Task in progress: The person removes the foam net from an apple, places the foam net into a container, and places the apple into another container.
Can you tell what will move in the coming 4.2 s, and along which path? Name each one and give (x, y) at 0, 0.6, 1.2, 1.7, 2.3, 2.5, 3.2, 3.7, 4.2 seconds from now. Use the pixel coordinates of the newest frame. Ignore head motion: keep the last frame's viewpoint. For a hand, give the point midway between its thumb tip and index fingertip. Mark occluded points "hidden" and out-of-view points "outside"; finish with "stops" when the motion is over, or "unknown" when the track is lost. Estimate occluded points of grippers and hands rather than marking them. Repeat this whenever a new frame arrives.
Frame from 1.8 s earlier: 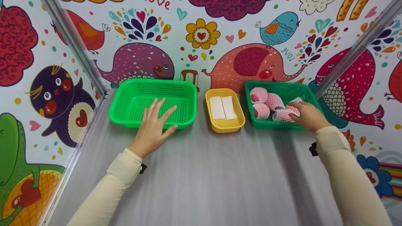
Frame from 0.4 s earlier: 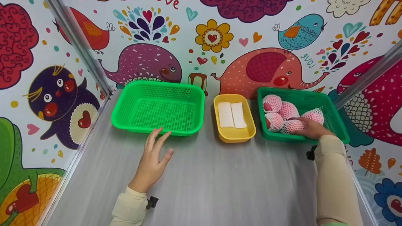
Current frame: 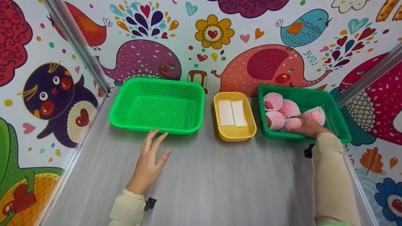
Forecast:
red apple: (293, 124) (298, 122) (309, 116) (310, 117) (300, 130) (296, 133) (268, 143) (243, 158) (227, 167)
white foam net: (291, 124) (296, 122) (307, 115) (309, 116) (298, 128) (295, 132) (265, 143) (241, 158) (224, 167)
left hand: (168, 145) (165, 148) (163, 149) (162, 151) (156, 151) (156, 152) (163, 153) (177, 160) (193, 168)
right hand: (291, 126) (298, 124) (314, 116) (316, 119) (305, 131) (302, 135) (269, 147) (243, 162) (227, 172)

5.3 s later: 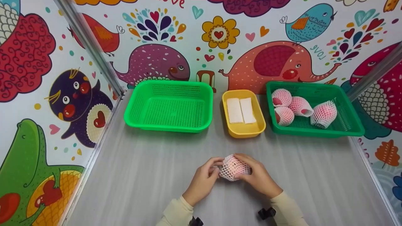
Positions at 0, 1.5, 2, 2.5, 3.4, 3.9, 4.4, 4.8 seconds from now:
red apple: (234, 168) (228, 169) (225, 170) (226, 172) (225, 172) (214, 149) (165, 103) (153, 109)
white foam net: (233, 168) (237, 170) (255, 153) (258, 117) (235, 118) stops
left hand: (221, 167) (225, 171) (229, 173) (228, 175) (228, 175) (215, 148) (170, 106) (152, 110)
right hand: (234, 168) (241, 169) (265, 158) (270, 125) (228, 133) (229, 137) stops

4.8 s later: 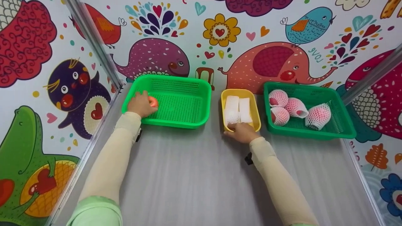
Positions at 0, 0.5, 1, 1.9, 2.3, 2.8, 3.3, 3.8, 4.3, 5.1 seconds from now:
red apple: (151, 103) (148, 108) (148, 110) (141, 111) stops
red apple: (280, 116) (280, 116) (280, 116) (278, 115) (277, 114) (287, 117) (288, 118) (289, 118) (302, 114) (264, 141)
white foam net: (281, 116) (281, 116) (281, 116) (275, 109) (276, 111) (288, 117) (288, 118) (289, 117) (301, 113) (263, 140)
left hand: (151, 104) (145, 109) (148, 107) (181, 148) (183, 147) (185, 151) (186, 154) (186, 155) (186, 157) (195, 160)
right hand: (225, 133) (224, 133) (225, 134) (269, 110) (278, 111) (289, 118) (294, 117) (296, 115) (308, 112) (266, 135)

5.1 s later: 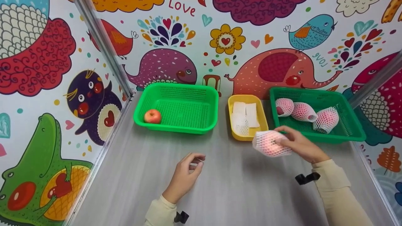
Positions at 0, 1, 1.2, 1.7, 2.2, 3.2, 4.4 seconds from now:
red apple: (273, 144) (232, 173) (232, 172) (232, 173) (232, 174) (218, 172) (218, 177)
white foam net: (271, 144) (230, 173) (231, 172) (232, 173) (234, 174) (242, 169) (246, 121)
left hand: (205, 163) (219, 176) (219, 177) (220, 175) (224, 176) (221, 175) (221, 181)
right hand: (274, 138) (232, 167) (233, 168) (234, 173) (236, 174) (245, 167) (248, 127)

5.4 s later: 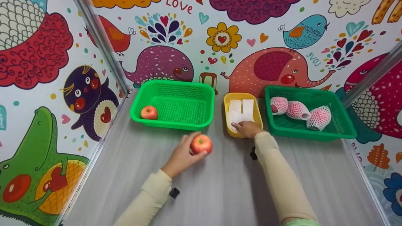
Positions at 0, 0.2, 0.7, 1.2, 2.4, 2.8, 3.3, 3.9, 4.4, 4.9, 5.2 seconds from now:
red apple: (202, 145) (191, 126) (171, 106) (167, 110) hidden (165, 113) stops
left hand: (203, 145) (193, 126) (175, 108) (169, 111) (178, 116) (189, 155) (206, 177) (209, 191) stops
right hand: (235, 127) (234, 128) (233, 131) (233, 132) (234, 132) (234, 132) (240, 127) (278, 103) (278, 111) (280, 112) (283, 114)

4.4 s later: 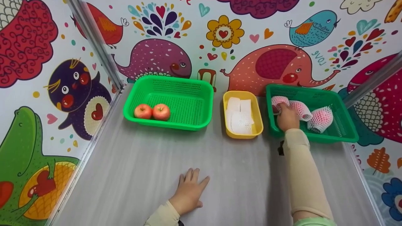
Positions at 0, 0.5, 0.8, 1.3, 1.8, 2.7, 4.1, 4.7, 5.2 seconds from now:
apple in white foam net: (280, 104) (281, 108) (280, 109) (281, 115) (282, 117) (283, 118) (318, 105) (311, 112) (294, 134)
right hand: (280, 111) (281, 113) (284, 115) (286, 115) (279, 115) (280, 120) (326, 106) (318, 114) (299, 133)

